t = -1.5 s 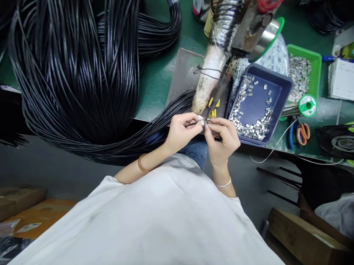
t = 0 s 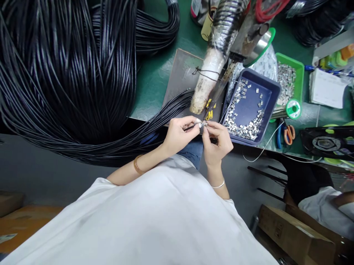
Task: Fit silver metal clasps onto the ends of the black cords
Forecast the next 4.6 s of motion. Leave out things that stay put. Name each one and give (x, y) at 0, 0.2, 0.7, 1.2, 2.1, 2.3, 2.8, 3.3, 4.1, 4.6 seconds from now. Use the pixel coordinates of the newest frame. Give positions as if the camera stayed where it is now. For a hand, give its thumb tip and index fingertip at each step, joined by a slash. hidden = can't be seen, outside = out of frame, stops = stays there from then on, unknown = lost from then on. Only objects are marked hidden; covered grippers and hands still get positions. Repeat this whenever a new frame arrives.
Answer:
black cord: (189, 128) (189, 126) (189, 126) (189, 126) (181, 103) (176, 92) hidden hidden hidden hidden
black cord: hidden hidden hidden hidden hidden hidden (200, 147) (189, 132) (184, 126) (186, 125)
silver metal clasp: hidden hidden hidden hidden hidden hidden (232, 129) (204, 129) (199, 127) (202, 125)
thin solder wire: (262, 152) (263, 150) (263, 150) (263, 151) (264, 150) (265, 149) (273, 136) (264, 155) (261, 154) (261, 153)
left hand: (200, 126)/(200, 128) (200, 124)/(201, 127) (199, 125)/(202, 128) (200, 124)/(200, 127) (181, 116)/(183, 114) (173, 107)/(176, 107) (204, 151)/(204, 146) (209, 134)/(201, 135) (202, 128)/(197, 129) (205, 126)/(199, 128)
right hand: (205, 130)/(204, 129) (205, 128)/(204, 127) (206, 130)/(206, 130) (205, 126)/(204, 126) (237, 115)/(238, 117) (236, 116)/(237, 118) (233, 128)/(238, 132) (206, 131)/(205, 130) (213, 133)/(210, 129) (205, 133)/(206, 133)

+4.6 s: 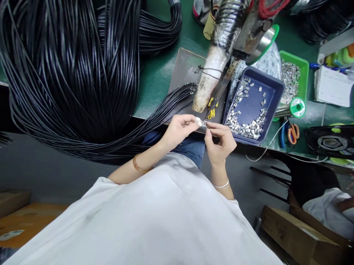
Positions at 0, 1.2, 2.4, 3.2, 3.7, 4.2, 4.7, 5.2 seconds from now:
black cord: (189, 123) (190, 121) (190, 122) (191, 131) (189, 124) (191, 122) (191, 123) (201, 151)
silver metal clasp: (204, 124) (205, 121) (205, 120) (203, 130) (206, 124) (206, 120) (207, 121) (208, 152)
thin solder wire: (265, 151) (266, 151) (267, 150) (266, 152) (266, 151) (266, 152) (267, 150) (282, 128)
left hand: (207, 124)/(202, 126) (204, 120)/(203, 123) (203, 123)/(205, 123) (203, 134)/(199, 135) (204, 125)/(199, 128) (205, 123)/(203, 125) (205, 124)/(204, 125) (199, 146)/(199, 146)
right hand: (207, 131)/(208, 131) (207, 128)/(207, 128) (207, 124)/(207, 125) (208, 132)/(204, 128) (229, 130)/(233, 123) (208, 127)/(207, 127) (207, 127)/(208, 129) (259, 128)/(262, 126)

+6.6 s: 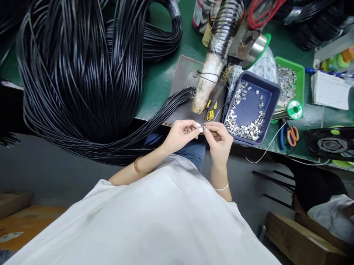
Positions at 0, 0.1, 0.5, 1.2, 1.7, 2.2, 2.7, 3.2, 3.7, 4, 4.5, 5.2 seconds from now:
black cord: (189, 130) (189, 130) (193, 132) (187, 128) (187, 124) (189, 122) (190, 121) (189, 122) (190, 124) (190, 124) (187, 130) (189, 128)
left hand: (206, 131)/(201, 133) (206, 131)/(201, 134) (205, 133)/(198, 142) (204, 129)/(198, 131) (205, 124)/(201, 127) (204, 123)/(201, 126) (202, 122)/(202, 125) (203, 124)/(203, 126) (202, 124)/(201, 127) (203, 125)/(201, 127) (203, 129)/(203, 132) (202, 127)/(203, 130)
right hand: (205, 130)/(204, 128) (205, 130)/(204, 128) (208, 133)/(205, 131) (220, 131)/(217, 128) (209, 131)/(210, 131) (207, 129)/(206, 130) (206, 127)/(205, 127) (205, 128)/(206, 128) (205, 126)/(205, 126) (208, 129)/(209, 128) (206, 132)/(206, 129) (218, 132)/(220, 128)

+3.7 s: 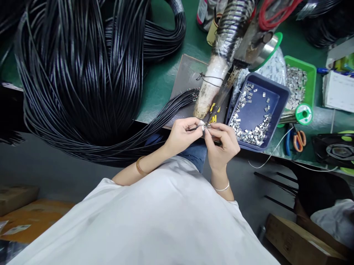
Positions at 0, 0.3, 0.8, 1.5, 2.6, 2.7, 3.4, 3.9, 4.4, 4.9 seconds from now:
black cord: (191, 129) (191, 129) (188, 135) (191, 133) (193, 136) (194, 141) (161, 109) hidden hidden hidden
silver metal clasp: (207, 126) (208, 127) (207, 133) (205, 131) (210, 139) (210, 144) hidden hidden hidden hidden
silver metal clasp: hidden hidden hidden hidden hidden hidden hidden hidden (250, 118) (206, 131)
thin solder wire: (269, 158) (270, 159) (267, 160) (267, 160) (272, 158) (285, 141) (278, 144) (277, 148) (272, 158) (270, 161)
left hand: (204, 129)/(203, 132) (205, 130)/(203, 133) (205, 136)/(205, 138) (204, 133)/(205, 135) (208, 141)/(206, 141) (207, 147)/(206, 146) (167, 110)/(166, 108) (186, 144)/(185, 143) unknown
right hand: (207, 132)/(208, 132) (210, 134)/(211, 134) (208, 138)/(208, 135) (221, 138)/(223, 135) (232, 143)/(231, 142) (254, 150)/(258, 146) (238, 120)/(239, 122) (243, 122)/(245, 124) (250, 121)/(249, 123) (210, 138)/(210, 138)

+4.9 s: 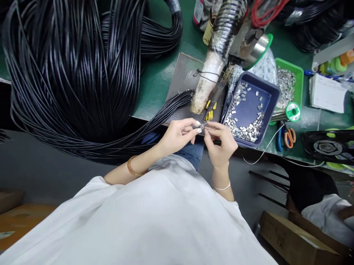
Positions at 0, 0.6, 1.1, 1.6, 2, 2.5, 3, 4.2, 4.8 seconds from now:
black cord: (188, 129) (187, 122) (187, 121) (188, 124) (191, 140) (183, 133) (186, 142) hidden hidden
black cord: hidden hidden hidden hidden hidden hidden hidden (189, 145) (188, 130)
silver metal clasp: (203, 126) (204, 122) (203, 122) (203, 124) (206, 144) (200, 132) (203, 144) hidden hidden
silver metal clasp: hidden hidden hidden hidden hidden hidden hidden (245, 117) (204, 127)
thin solder wire: (263, 153) (262, 152) (262, 152) (262, 152) (273, 138) (262, 152) (262, 152) (269, 144) (264, 154)
left hand: (202, 130)/(200, 131) (205, 124)/(202, 125) (203, 125)/(200, 125) (203, 127)/(199, 128) (201, 146)/(199, 146) (198, 136)/(194, 141) (198, 146)/(198, 149) (203, 148)/(199, 155) (204, 132)/(200, 131)
right hand: (207, 133)/(207, 133) (206, 128)/(205, 130) (206, 128)/(205, 130) (206, 131)/(206, 133) (265, 154)/(262, 153) (230, 130)/(232, 133) (229, 131)/(231, 134) (245, 119)/(246, 122) (206, 130)/(204, 129)

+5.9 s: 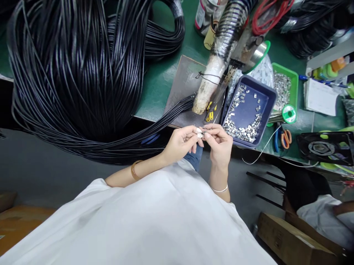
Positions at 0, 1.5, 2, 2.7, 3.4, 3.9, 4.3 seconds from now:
black cord: (189, 136) (189, 129) (190, 130) (189, 123) stops
silver metal clasp: (203, 132) (203, 131) (205, 129) (204, 123) stops
left hand: (206, 135)/(202, 138) (207, 130)/(201, 136) (208, 130)/(202, 132) (206, 124)/(202, 126) (203, 123)/(203, 125) (203, 125)/(202, 127) (208, 123)/(203, 126)
right hand: (204, 133)/(204, 134) (205, 135)/(204, 131) (212, 134)/(212, 133) (206, 132)/(206, 132) (206, 129)/(206, 130) stops

